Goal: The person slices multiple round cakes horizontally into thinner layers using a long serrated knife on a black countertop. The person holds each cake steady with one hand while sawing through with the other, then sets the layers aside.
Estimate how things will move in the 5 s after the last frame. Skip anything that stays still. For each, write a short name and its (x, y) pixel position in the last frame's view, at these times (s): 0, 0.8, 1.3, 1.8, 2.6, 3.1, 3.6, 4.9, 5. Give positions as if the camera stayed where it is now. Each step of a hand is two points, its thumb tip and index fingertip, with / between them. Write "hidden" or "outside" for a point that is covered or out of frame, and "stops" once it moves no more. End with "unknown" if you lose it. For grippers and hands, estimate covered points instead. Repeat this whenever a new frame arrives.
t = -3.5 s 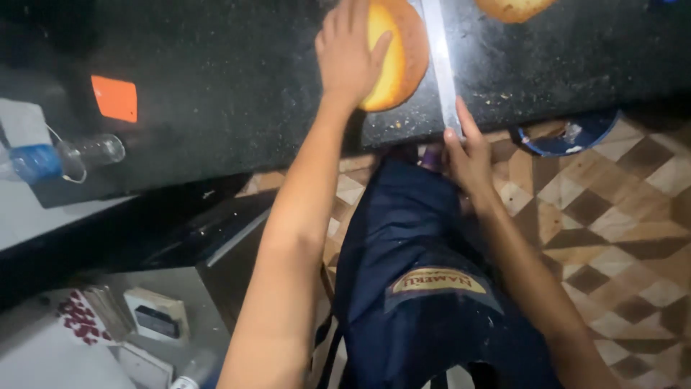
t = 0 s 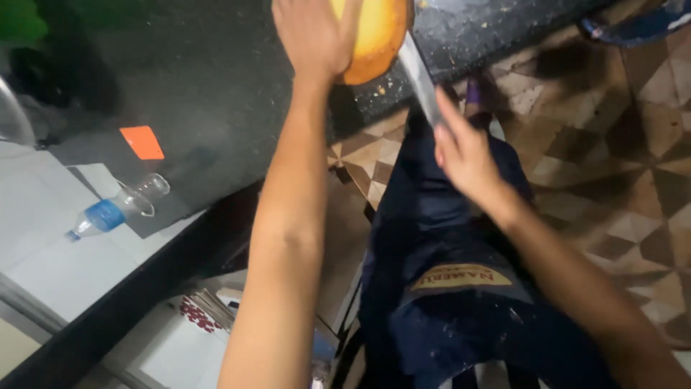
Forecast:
long serrated knife: (422, 84) (429, 67) (404, 94) (356, 153) (490, 111) (464, 38) (433, 53) (418, 62) (415, 72)
round yellow sponge cake: (367, 30) (370, 27) (373, 26) (375, 25) (358, 14) (351, 23) (345, 32) (333, 35) (333, 32)
domed cake top with browned rim: hidden hidden hidden hidden (245, 77) (240, 97) stops
right hand: (440, 132)/(439, 92) (444, 111)/(445, 67) (416, 123)/(413, 83) (413, 187)/(397, 162) (549, 180)/(532, 140) (473, 95)/(484, 45) (442, 86)/(443, 37) (434, 102)/(429, 57) (433, 126)/(434, 82)

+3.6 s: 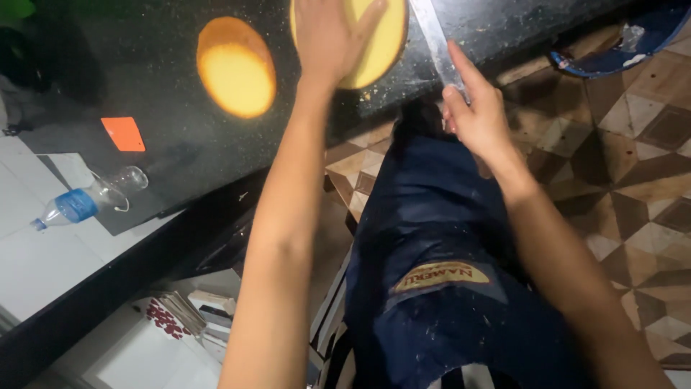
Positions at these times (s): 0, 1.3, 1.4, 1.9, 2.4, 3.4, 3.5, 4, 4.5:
long serrated knife: (442, 56) (426, 64) (423, 74) (418, 67) (411, 89) (407, 82) (406, 102) (408, 84) (411, 129)
round yellow sponge cake: (351, 30) (342, 32) (342, 29) (343, 31) (345, 44) (345, 44) (344, 50) (340, 40) (344, 43)
left hand: (382, 6)/outside (361, 2)/outside outside (352, 6)/outside (342, 17)/(289, 9) (344, 36)/(292, 14) (337, 32)/(294, 11) (337, 60)/(291, 57) (330, 28)/(293, 3)
right hand: (448, 90)/(452, 41) (439, 105)/(438, 59) (436, 129)/(440, 85) (435, 100)/(435, 57) (426, 120)/(426, 77) (422, 116)/(419, 73) (421, 143)/(420, 102) (423, 121)/(420, 80) (436, 188)/(437, 150)

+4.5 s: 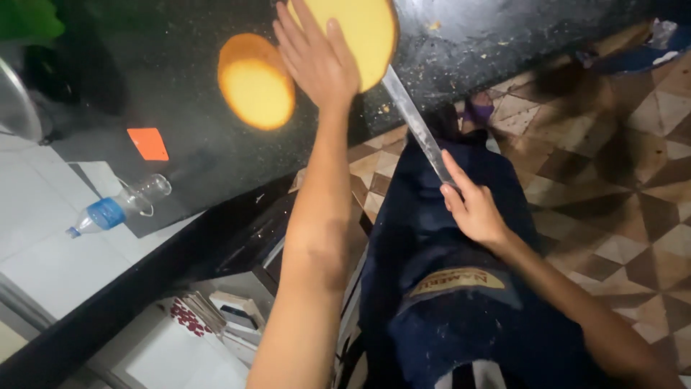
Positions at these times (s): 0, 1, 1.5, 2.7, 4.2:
long serrated knife: (416, 124) (352, 147) (374, 150) (437, 24) outside
round yellow sponge cake: (345, 37) (370, 36) (370, 36) (400, 53) (206, 61)
domed cake top with browned rim: (256, 82) (215, 104) (207, 142) hidden hidden
left hand: (331, 21)/outside (295, 44)/(238, 33) (274, 84)/(263, 73) (392, 53)/(367, 33) outside
right hand: (442, 183)/(443, 145) (458, 182)/(448, 148) (499, 168)/(508, 126) (537, 86)/(574, 32) outside

